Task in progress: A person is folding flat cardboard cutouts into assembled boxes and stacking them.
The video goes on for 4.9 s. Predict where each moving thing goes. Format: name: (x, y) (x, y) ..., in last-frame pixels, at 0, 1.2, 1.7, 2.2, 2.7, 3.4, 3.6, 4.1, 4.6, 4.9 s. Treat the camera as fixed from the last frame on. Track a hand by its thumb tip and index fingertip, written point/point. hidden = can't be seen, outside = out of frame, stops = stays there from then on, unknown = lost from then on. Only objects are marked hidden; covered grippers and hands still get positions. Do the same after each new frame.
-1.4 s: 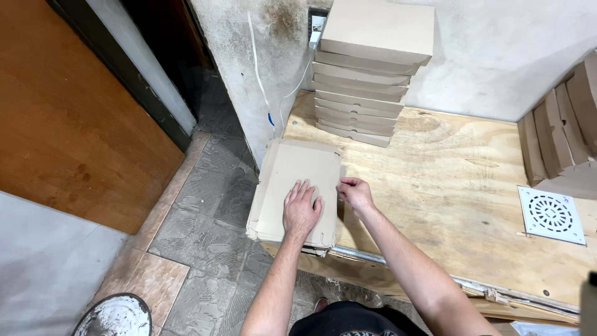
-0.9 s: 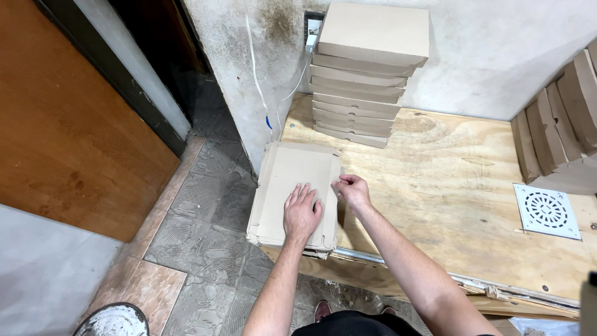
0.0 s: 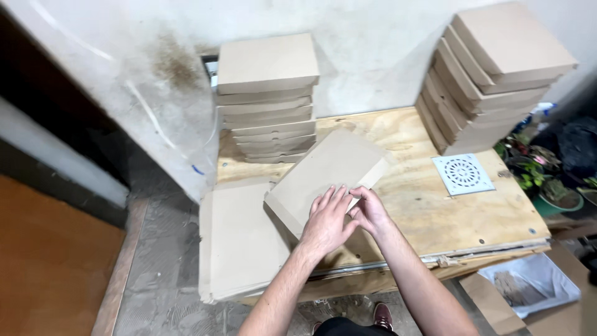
cardboard box cutout: (326, 182) (399, 230) (394, 226) (397, 228) (399, 229) (397, 230) (398, 231) (402, 233) (406, 231) (409, 229)
left hand: (358, 223)/(351, 197) (384, 198)/(385, 200) (410, 194)/(411, 185) (406, 196)/(412, 190) (410, 199)/(415, 192) (408, 200)/(412, 195) (407, 201)/(412, 195) (409, 200)/(413, 193) (411, 205)/(409, 201) (385, 199)/(373, 186)
right hand: (352, 191)/(353, 190) (425, 205)/(428, 194) (423, 200)/(428, 186) (418, 194)/(417, 186) (417, 195)/(423, 188) (421, 193)/(416, 188) (419, 191)/(415, 188) (421, 194)/(415, 190) (417, 193)/(414, 193) (419, 196)/(418, 195)

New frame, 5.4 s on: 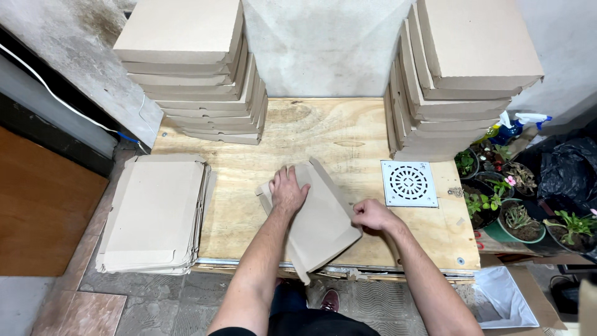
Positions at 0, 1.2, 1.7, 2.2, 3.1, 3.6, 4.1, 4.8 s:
cardboard box cutout: (311, 219) (321, 239) (322, 238) (321, 236) (310, 225) (313, 230) stops
left hand: (309, 184)/(292, 168) (325, 199)/(321, 182) (324, 199)/(321, 183) (323, 198)/(315, 180) (296, 190)/(280, 180) (334, 195)/(331, 194) (330, 195)/(330, 193) (334, 196)/(335, 191)
right hand: (354, 222)/(359, 224) (338, 182)/(334, 177) (333, 184)/(327, 178) (327, 190)/(328, 180) (343, 191)/(349, 197) (345, 192)/(345, 184) (342, 190)/(340, 184) (337, 195)/(336, 184)

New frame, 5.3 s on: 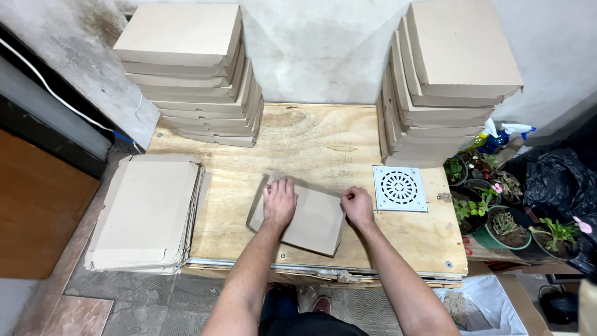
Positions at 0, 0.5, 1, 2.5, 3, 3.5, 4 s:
cardboard box cutout: (298, 216) (304, 226) (321, 248) (321, 247) (305, 214) (304, 180) (304, 158)
left hand: (296, 194)/(291, 178) (283, 189)/(283, 179) (319, 202)/(327, 198) (321, 201)/(324, 194) (282, 193)/(270, 180) (278, 202)/(268, 186) (271, 216)/(270, 209)
right hand: (344, 197)/(343, 194) (338, 207)/(338, 210) (340, 199)/(339, 188) (334, 201)/(333, 191) (346, 194)/(348, 191) (342, 208)/(342, 208) (294, 214)/(296, 201)

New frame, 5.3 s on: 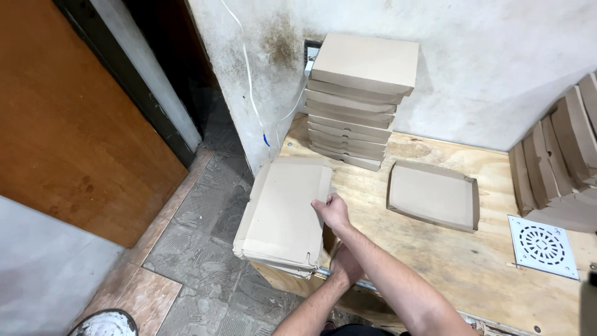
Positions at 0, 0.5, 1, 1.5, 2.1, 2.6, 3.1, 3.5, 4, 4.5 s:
cardboard box cutout: (285, 210) (385, 159) (451, 234) (447, 269) (451, 271) (445, 269) (450, 271) (450, 273) (453, 274) (438, 271)
left hand: (363, 252)/(363, 259) (368, 247)/(366, 245) (364, 213)/(369, 211) (394, 239)/(392, 220) (395, 240)/(392, 231) (394, 240)/(392, 231) (398, 240)/(396, 229) (397, 239)/(394, 229) (399, 231)/(394, 230) (400, 231)/(388, 221)
right hand: (314, 202)/(327, 205) (410, 165)/(409, 160) (457, 257)/(438, 244) (421, 270)/(418, 263) (403, 234)/(401, 215) (400, 235)/(395, 222) (402, 233)/(396, 225) (401, 233)/(395, 224) (411, 230)/(411, 224) (460, 232)/(462, 224)

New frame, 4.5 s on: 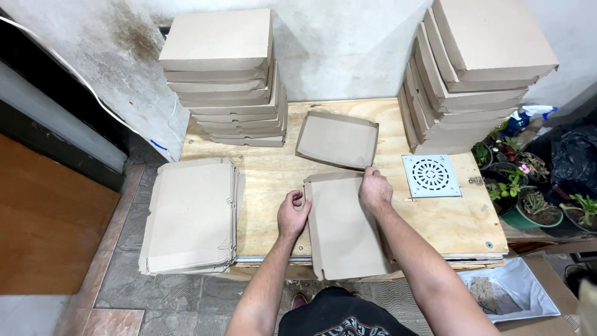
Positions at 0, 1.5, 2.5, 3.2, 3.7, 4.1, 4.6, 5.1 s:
cardboard box cutout: (347, 226) (325, 240) (322, 241) (323, 242) (337, 227) (332, 237) (345, 252) (349, 245)
left hand: (310, 199)/(300, 193) (343, 207)/(347, 205) (343, 206)/(348, 203) (342, 204)/(346, 200) (309, 198)/(294, 184) (306, 194)/(304, 188) (340, 201)/(349, 198) (339, 196)/(349, 193)
right hand: (367, 183)/(368, 175) (363, 198)/(360, 191) (359, 198)/(356, 194) (351, 203)/(350, 201) (375, 211)/(379, 212) (361, 221)/(363, 223) (357, 200)/(355, 192) (361, 196)/(356, 193)

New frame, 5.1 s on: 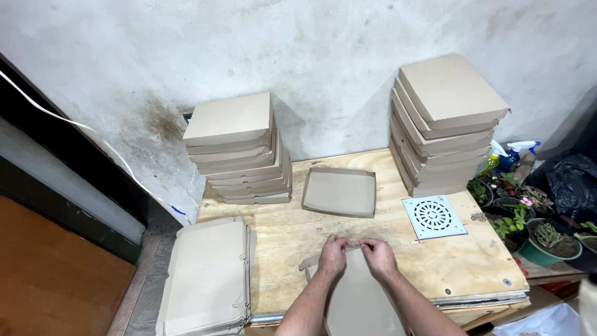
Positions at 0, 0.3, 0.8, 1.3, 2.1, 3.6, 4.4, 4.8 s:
cardboard box cutout: (359, 297) (356, 298) (356, 289) (336, 279) (344, 294) (339, 296) (349, 278) (345, 251)
left hand: (343, 247)/(352, 243) (344, 248)/(353, 246) (335, 250)/(327, 232) (317, 253)/(329, 242) (346, 261)/(359, 253) (355, 261)/(360, 258) (305, 251)/(302, 246) (299, 223)/(296, 216)
right hand: (363, 245)/(359, 242) (358, 248)/(352, 245) (380, 244)/(375, 242) (375, 255)/(381, 263) (372, 257)/(370, 256) (371, 262)/(361, 255) (384, 243)/(385, 240) (388, 221)/(390, 215)

